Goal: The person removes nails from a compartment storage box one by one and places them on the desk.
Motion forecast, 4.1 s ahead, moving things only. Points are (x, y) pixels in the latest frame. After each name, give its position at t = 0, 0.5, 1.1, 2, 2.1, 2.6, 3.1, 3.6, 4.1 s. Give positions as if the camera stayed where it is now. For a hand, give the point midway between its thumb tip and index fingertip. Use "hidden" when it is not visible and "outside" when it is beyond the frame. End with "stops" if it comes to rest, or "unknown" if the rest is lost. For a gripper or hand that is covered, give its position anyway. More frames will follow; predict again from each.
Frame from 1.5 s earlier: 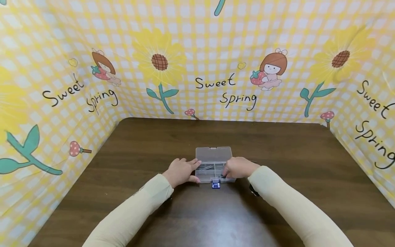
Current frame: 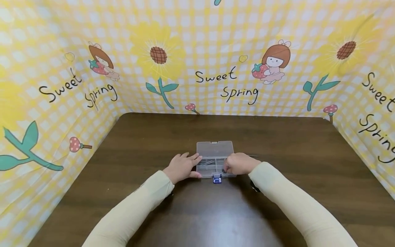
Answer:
metal nail: hidden hidden (228, 169) (247, 169) (249, 168) (253, 171) (255, 171) (256, 172) (255, 175)
right hand: (220, 171) (220, 170) (225, 167) (242, 168) (245, 168) (252, 171) (252, 173) stops

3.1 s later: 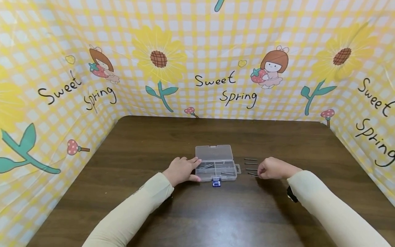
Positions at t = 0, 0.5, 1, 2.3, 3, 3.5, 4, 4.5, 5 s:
right hand: (252, 176) (251, 176) (250, 177) (239, 170) (221, 171) (220, 175) (224, 173) (220, 174) (223, 171)

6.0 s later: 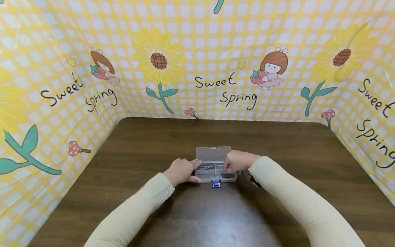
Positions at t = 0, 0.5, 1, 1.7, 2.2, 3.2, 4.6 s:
metal nail: (226, 171) (238, 168) (251, 171) (256, 182) stops
right hand: (224, 169) (233, 166) (247, 170) (255, 180) (254, 182) (238, 168) (218, 174)

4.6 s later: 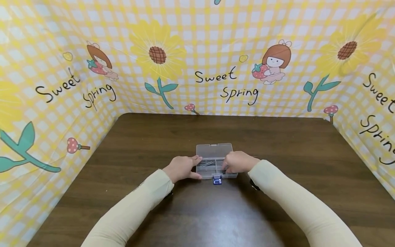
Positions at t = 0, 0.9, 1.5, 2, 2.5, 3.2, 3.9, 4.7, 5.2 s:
metal nail: hidden hidden (227, 167) (246, 159) (257, 166) (259, 179) (259, 184) stops
right hand: (218, 171) (222, 170) (223, 164) (243, 158) (252, 163) (257, 177) (257, 182) (253, 176) (242, 168)

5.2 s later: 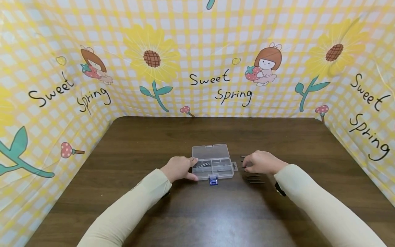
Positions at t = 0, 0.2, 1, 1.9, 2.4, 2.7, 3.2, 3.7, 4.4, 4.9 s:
metal nail: hidden hidden hidden hidden hidden hidden (224, 170) (234, 169) (253, 178) (258, 186)
right hand: (237, 168) (230, 168) (217, 171) (219, 173) (219, 172) (218, 172) (219, 171) (230, 170) (247, 179) (255, 184)

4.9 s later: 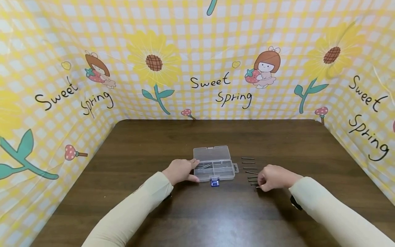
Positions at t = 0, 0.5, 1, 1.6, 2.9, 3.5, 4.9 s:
right hand: (256, 185) (252, 186) (252, 186) (249, 184) (235, 169) (219, 163) (219, 166)

